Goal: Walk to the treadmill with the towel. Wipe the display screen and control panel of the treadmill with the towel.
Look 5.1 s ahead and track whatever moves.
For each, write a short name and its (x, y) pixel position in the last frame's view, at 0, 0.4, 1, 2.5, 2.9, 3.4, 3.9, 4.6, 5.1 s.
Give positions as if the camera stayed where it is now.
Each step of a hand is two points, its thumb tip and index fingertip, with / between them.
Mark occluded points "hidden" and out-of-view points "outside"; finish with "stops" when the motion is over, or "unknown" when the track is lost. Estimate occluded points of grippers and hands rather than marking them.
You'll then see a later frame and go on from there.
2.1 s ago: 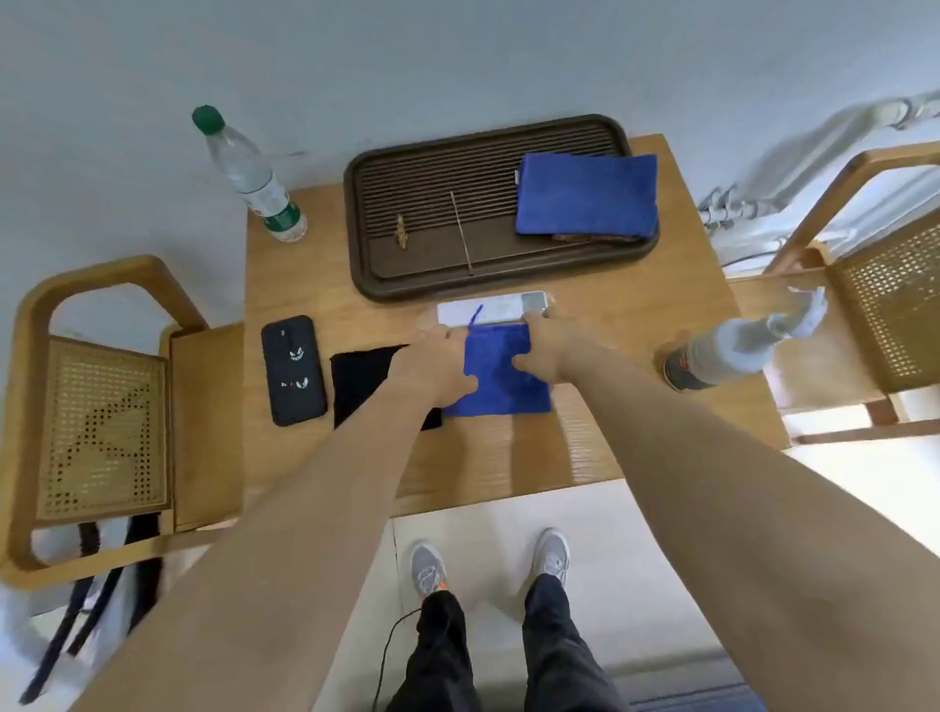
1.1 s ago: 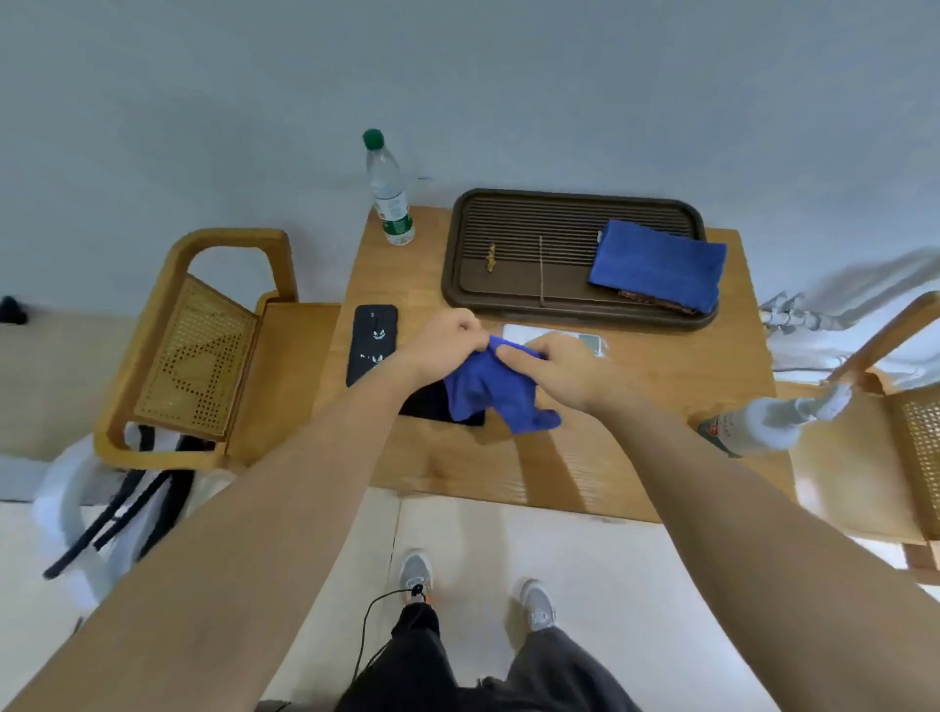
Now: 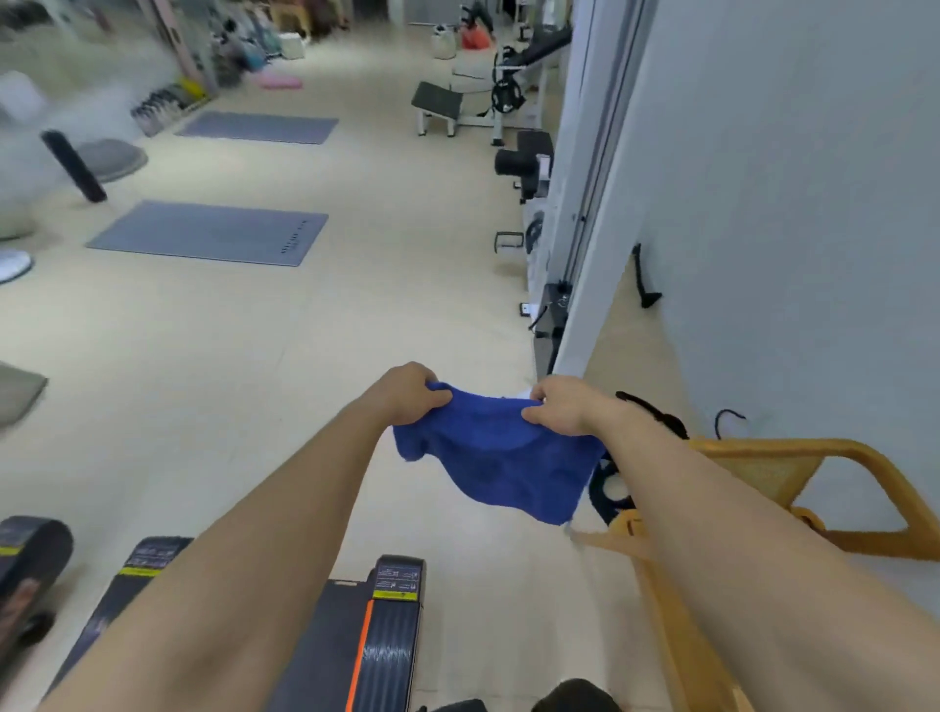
blue towel with white tag: (499, 449) (392, 369) (232, 337) outside hidden hidden hidden hidden hidden
left hand: (445, 394)/(428, 409) (334, 346)/(331, 360) (183, 326)/(179, 353) unknown
right hand: (531, 414)/(550, 422) (412, 316)/(423, 325) (218, 292)/(230, 297) unknown

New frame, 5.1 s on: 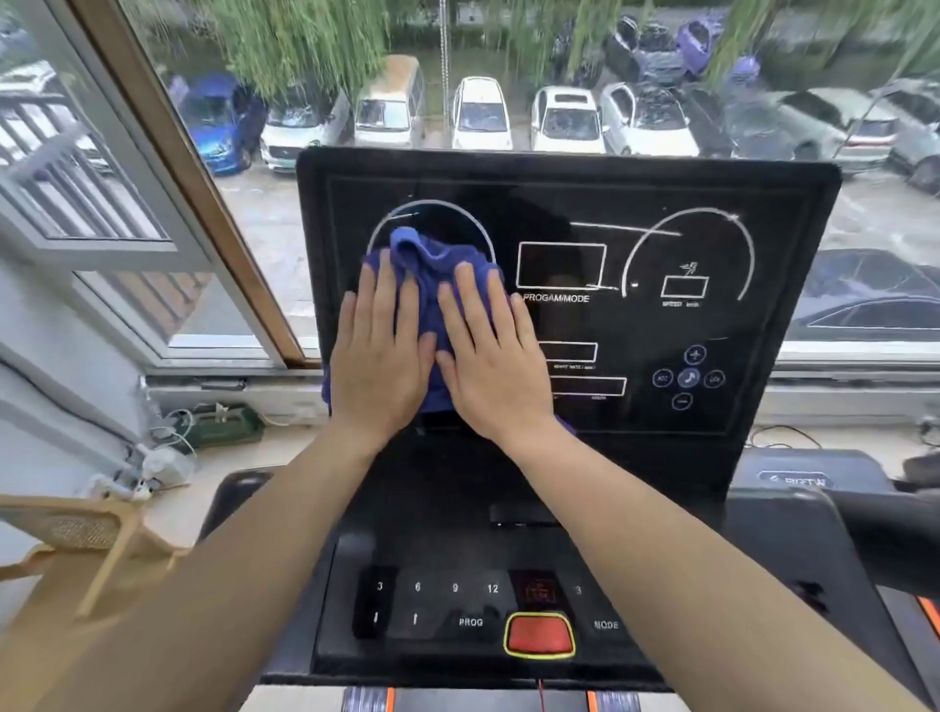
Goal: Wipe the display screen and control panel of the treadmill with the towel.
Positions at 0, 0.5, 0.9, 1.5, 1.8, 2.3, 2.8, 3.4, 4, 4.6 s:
blue towel with white tag: (433, 326) (445, 351) (442, 253) (548, 227) (514, 373) (544, 379) (706, 273) (724, 274) (587, 225) (440, 198)
left hand: (421, 326)/(397, 269) (438, 352)/(416, 296) (431, 261)/(397, 198) (539, 242)/(515, 169) (495, 386)/(486, 328) (533, 392)/(527, 334) (692, 292)/(704, 217) (702, 296)/(718, 225) (564, 259)/(560, 188) (444, 225)/(403, 154)
right hand: (444, 347)/(452, 282) (459, 366)/(469, 305) (461, 277)/(481, 204) (559, 255)/(592, 176) (523, 391)/(526, 330) (550, 400)/(567, 338) (697, 300)/(755, 232) (721, 293)/(779, 235) (588, 241)/(638, 169) (461, 221)/(476, 138)

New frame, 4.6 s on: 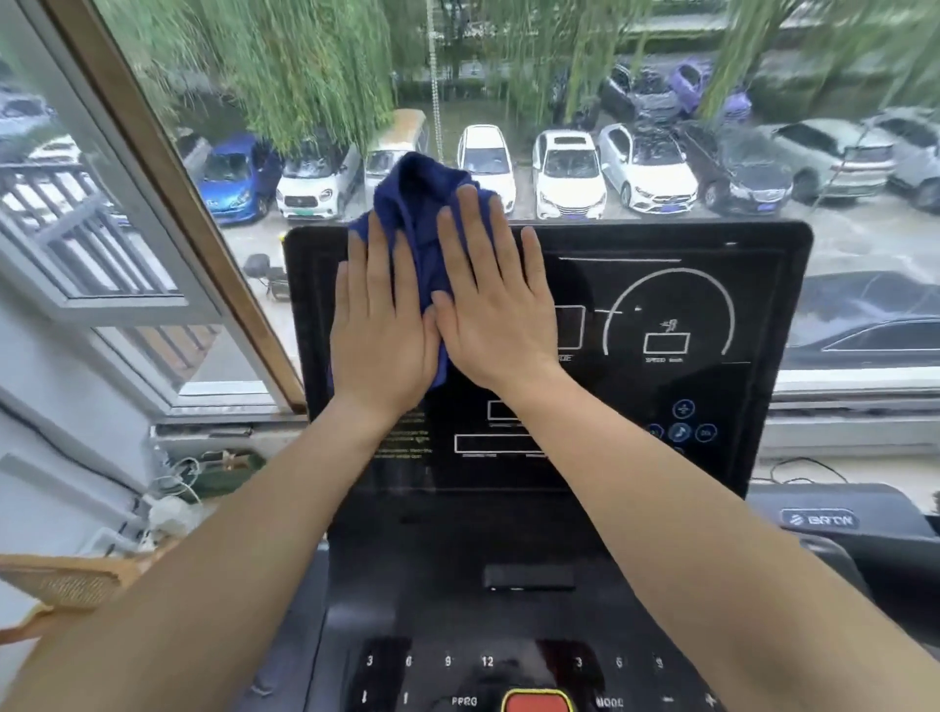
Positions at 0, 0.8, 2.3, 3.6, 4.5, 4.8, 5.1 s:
blue towel with white tag: (425, 267) (604, 358) (672, 468) (474, 544) (479, 547) (403, 555) (557, 554)
left hand: (430, 291)/(388, 229) (589, 379)/(598, 319) (652, 486)/(667, 436) (449, 535)/(450, 522) (449, 535)/(455, 525) (377, 543)/(383, 527) (523, 542)/(532, 533)
right hand: (446, 288)/(457, 212) (600, 367)/(645, 311) (662, 477)/(714, 423) (512, 557)/(509, 519) (508, 553)/(507, 530) (441, 532)/(438, 532) (588, 544)/(591, 530)

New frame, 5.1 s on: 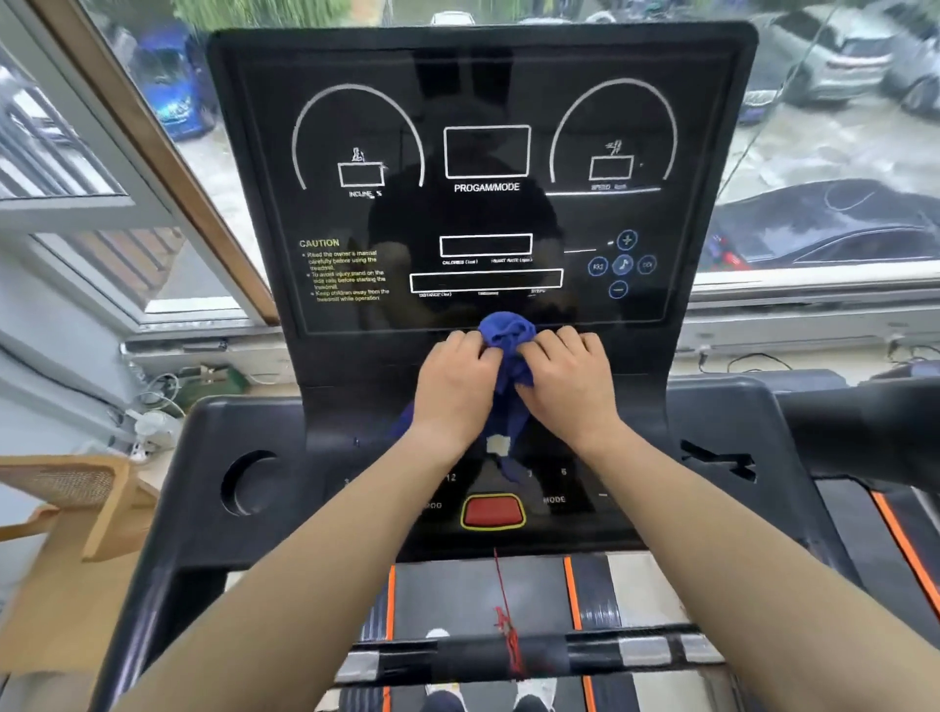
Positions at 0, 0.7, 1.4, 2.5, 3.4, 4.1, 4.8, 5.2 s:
blue towel with white tag: (505, 385) (641, 420) (592, 421) (609, 472) (559, 478) (358, 469) (340, 481) (347, 471)
left hand: (475, 377)/(483, 369) (613, 368)/(623, 353) (573, 418)/(575, 415) (600, 502)/(590, 450) (547, 505)/(542, 452) (355, 496)/(336, 454) (341, 517)/(315, 474) (351, 505)/(325, 462)
right hand: (533, 374)/(536, 362) (734, 371)/(733, 359) (589, 415)/(604, 365) (607, 484)/(620, 435) (554, 483)/(570, 435) (353, 478)/(348, 420) (340, 489)/(319, 438) (344, 482)/(331, 428)

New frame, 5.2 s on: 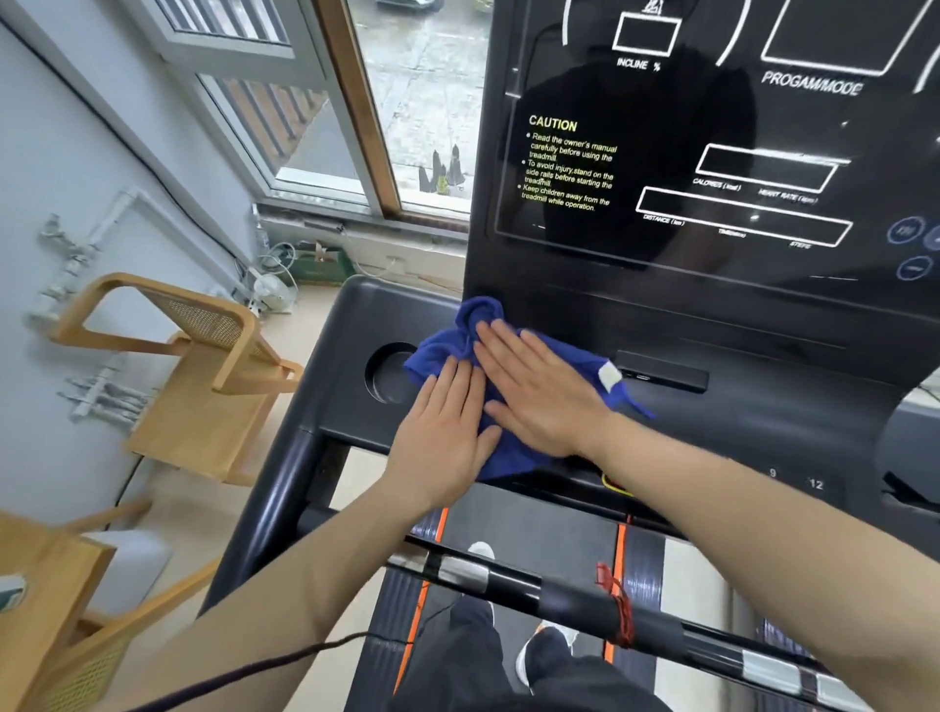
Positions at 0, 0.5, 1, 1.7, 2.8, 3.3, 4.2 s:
blue towel with white tag: (492, 389) (577, 393) (741, 435) (548, 425) (483, 417) (652, 451) (769, 505)
left hand: (491, 424)/(469, 373) (577, 419)/(565, 361) (713, 454)/(733, 405) (530, 435)/(526, 411) (460, 444)/(457, 402) (647, 469)/(629, 421) (747, 557)/(744, 494)
right hand: (488, 399)/(484, 340) (593, 406)/(591, 344) (745, 466)/(775, 413) (555, 446)/(554, 386) (468, 440)/(478, 381) (654, 471)/(673, 410) (763, 543)/(799, 481)

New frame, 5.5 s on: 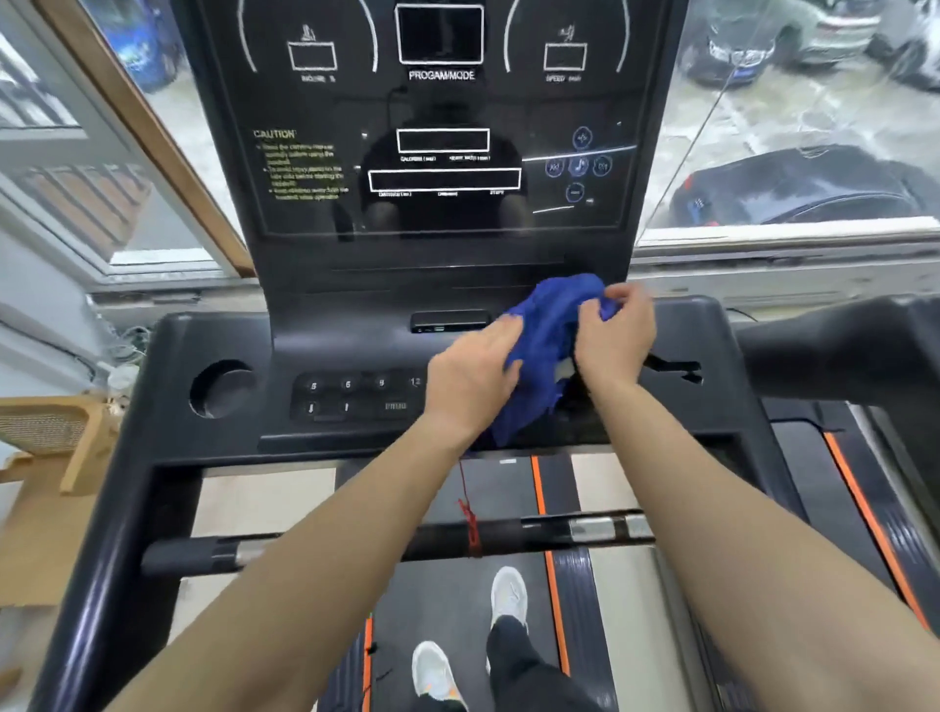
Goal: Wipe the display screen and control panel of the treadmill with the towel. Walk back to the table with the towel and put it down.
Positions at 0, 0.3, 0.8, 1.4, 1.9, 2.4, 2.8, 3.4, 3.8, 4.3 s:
blue towel with white tag: (548, 345) (548, 295) (510, 280) (521, 308) (315, 331) (288, 465) (204, 602) outside hidden hidden
left hand: (513, 371)/(509, 326) (523, 315)/(512, 300) (492, 294)/(485, 284) (511, 306)/(505, 284) (290, 334)/(299, 323) (263, 420)/(252, 397) (133, 575)/(134, 522) unknown
right hand: (598, 308)/(601, 299) (576, 274)/(583, 273) (534, 273)/(536, 280) (552, 284)/(550, 288) (321, 290)/(322, 297) (328, 419)/(299, 402) (234, 557)/(224, 548) outside unknown

